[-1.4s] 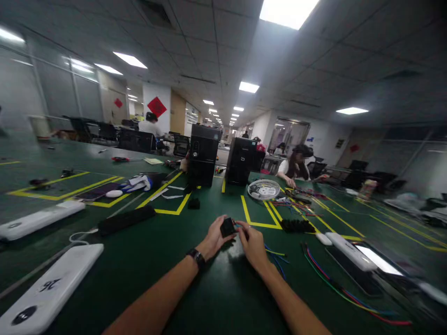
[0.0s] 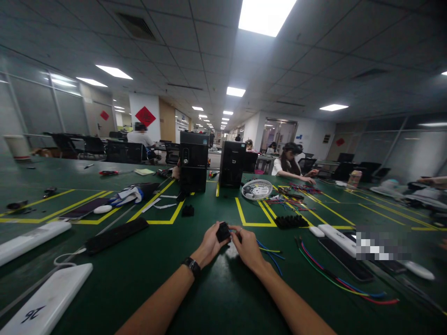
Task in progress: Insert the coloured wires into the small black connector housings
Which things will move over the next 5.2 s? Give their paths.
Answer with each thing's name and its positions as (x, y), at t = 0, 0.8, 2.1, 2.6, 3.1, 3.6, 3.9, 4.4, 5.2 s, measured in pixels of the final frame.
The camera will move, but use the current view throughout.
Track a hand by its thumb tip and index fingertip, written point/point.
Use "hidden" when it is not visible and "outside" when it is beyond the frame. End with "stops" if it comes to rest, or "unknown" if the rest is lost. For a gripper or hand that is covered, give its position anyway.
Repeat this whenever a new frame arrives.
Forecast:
black connector housing: (223, 232) (227, 233) (228, 231) (221, 233) (217, 231) (220, 226) (213, 226) (216, 226) (219, 232)
blue wire: (233, 234) (234, 234) (236, 233) (229, 234) (223, 235) (227, 230) (221, 233) (224, 232) (218, 243)
left hand: (219, 222)/(223, 223) (223, 222)/(228, 224) (222, 219)/(228, 220) (218, 221)/(220, 219) (213, 218)/(214, 215) (212, 216)/(213, 213) (210, 216)/(210, 213) (212, 216)/(214, 211) (218, 216)/(218, 224)
right hand: (233, 233)/(228, 227) (237, 233)/(229, 225) (236, 232)/(229, 223) (234, 232)/(229, 242) (224, 238)/(218, 248) (231, 229)/(226, 241) (226, 232)/(221, 244) (227, 232)/(222, 245) (224, 246)/(220, 257)

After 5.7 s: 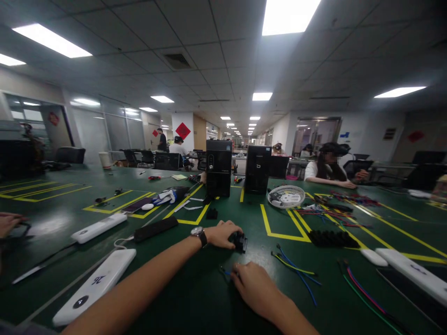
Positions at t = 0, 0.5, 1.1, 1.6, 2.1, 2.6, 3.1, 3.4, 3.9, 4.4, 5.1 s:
black connector housing: (238, 241) (225, 213) stops
blue wire: (228, 273) (225, 273) (226, 274) (225, 274) (226, 273) (225, 274) (243, 253) (223, 266) (149, 252) stops
black connector housing: hidden hidden hidden hidden hidden hidden hidden hidden (313, 236) (308, 234) (234, 231)
yellow-green wire: (292, 267) (292, 267) (292, 267) (292, 267) (292, 267) (292, 267) (292, 267) (292, 267) (292, 267) (292, 267) (281, 261)
left hand: (234, 247)/(243, 234) (222, 221)/(227, 214) (216, 222)/(223, 208) (215, 221)/(219, 213) (216, 222)/(219, 213) (216, 222)/(219, 213) (215, 205)/(217, 192) (205, 199)/(212, 184) (253, 232)/(257, 220) (266, 244)/(266, 236) (229, 221)/(237, 226)
right hand: (235, 271)/(235, 277) (233, 272)/(233, 276) (233, 271)/(233, 274) (234, 271)/(233, 276) (235, 273)/(232, 275) (235, 273)/(233, 275) (246, 253)/(245, 262) (211, 240)/(215, 248) (283, 233)/(279, 232) (306, 238)/(310, 234) (282, 259)/(282, 254)

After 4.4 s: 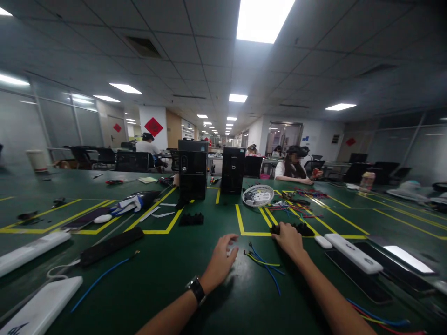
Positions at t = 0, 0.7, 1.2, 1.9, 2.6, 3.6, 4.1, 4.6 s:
black connector housing: (275, 229) (207, 235) (212, 240) (220, 245) (226, 247) (228, 250) stops
yellow-green wire: (261, 262) (251, 259) (252, 255) (244, 245) (241, 241) (238, 247) (232, 247) (236, 248)
left hand: (238, 245)/(238, 237) (203, 225)/(210, 229) (207, 227)/(217, 230) (218, 232)/(227, 234) (225, 233)/(230, 235) stops
right hand: (274, 233)/(277, 229) (253, 256)/(253, 251) (262, 258)/(250, 250) (246, 244)/(239, 239) (245, 242)/(242, 239) (238, 250)/(234, 238) (236, 247)/(232, 238) (238, 247)/(233, 235)

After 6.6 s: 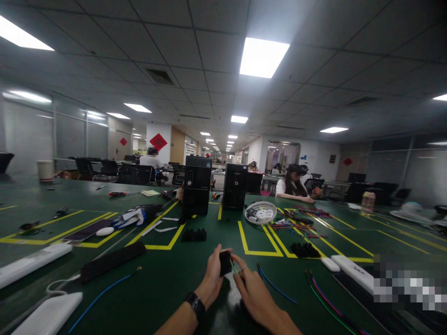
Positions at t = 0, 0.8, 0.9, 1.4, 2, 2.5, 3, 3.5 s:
black connector housing: (225, 262) (224, 262) (223, 264) (224, 260) (207, 241) (206, 249) (225, 251) (214, 232)
yellow-green wire: hidden (231, 266) (229, 267) (230, 264) (220, 275) (210, 298) (210, 298) (194, 293)
left hand: (220, 245)/(229, 249) (223, 248)/(228, 245) (223, 247)/(226, 243) (223, 244)/(226, 238) (206, 233)/(208, 225) (205, 232)/(208, 233) (225, 268)/(223, 256) (196, 291)/(196, 295)

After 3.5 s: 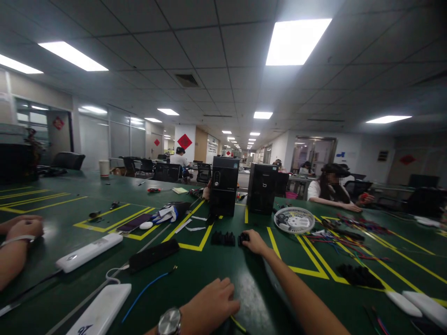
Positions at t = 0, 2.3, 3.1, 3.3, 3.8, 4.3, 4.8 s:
yellow-green wire: (237, 323) hidden (144, 291) stops
black connector housing: hidden (345, 270) (243, 281) (243, 277) (244, 273) (251, 275) (257, 277)
blue wire: (316, 331) (316, 331) (316, 331) (313, 323) (306, 302) (309, 285) (276, 274)
left hand: (232, 309)/(232, 312) (168, 295)/(182, 296) (239, 258)/(243, 263) (242, 255)/(245, 261) (241, 255)/(249, 260) (246, 255)/(255, 260) (255, 263)/(261, 266)
right hand: (243, 242)/(241, 234) (346, 277)/(339, 272) (295, 282)/(294, 281) (309, 305)/(309, 301) (304, 304)/(304, 299) (309, 288)/(306, 287) (277, 283)/(270, 284)

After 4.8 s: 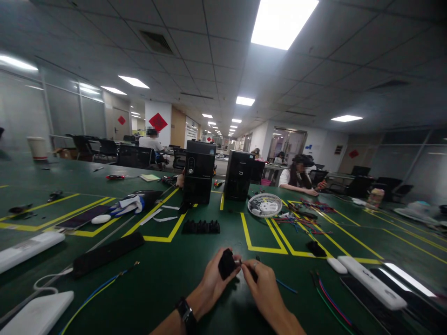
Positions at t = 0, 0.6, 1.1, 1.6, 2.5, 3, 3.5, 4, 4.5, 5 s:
black connector housing: (226, 263) (239, 276) (236, 277) (226, 275) (228, 275) (228, 277) (230, 282) (226, 272) (223, 270) (223, 268)
blue wire: (242, 263) (246, 270) hidden hidden (239, 279) (237, 277) (236, 272) (235, 271) (231, 270) (230, 275)
left hand: (225, 250)/(231, 252) (235, 260)/(239, 259) (237, 262)/(238, 261) (225, 259)/(231, 262) (223, 254)/(232, 261) (222, 256)/(231, 262) (228, 260)/(235, 269) (221, 253)/(230, 259) (219, 257)/(227, 259) (218, 255)/(226, 256)
right hand: (244, 267)/(238, 268) (245, 273)/(238, 276) (246, 276)/(237, 266) (239, 289)/(231, 263) (240, 278)/(230, 258) (239, 277)/(229, 262) (242, 277)/(231, 264) (236, 274)/(229, 262) (234, 272)/(231, 289) (230, 277)/(227, 292)

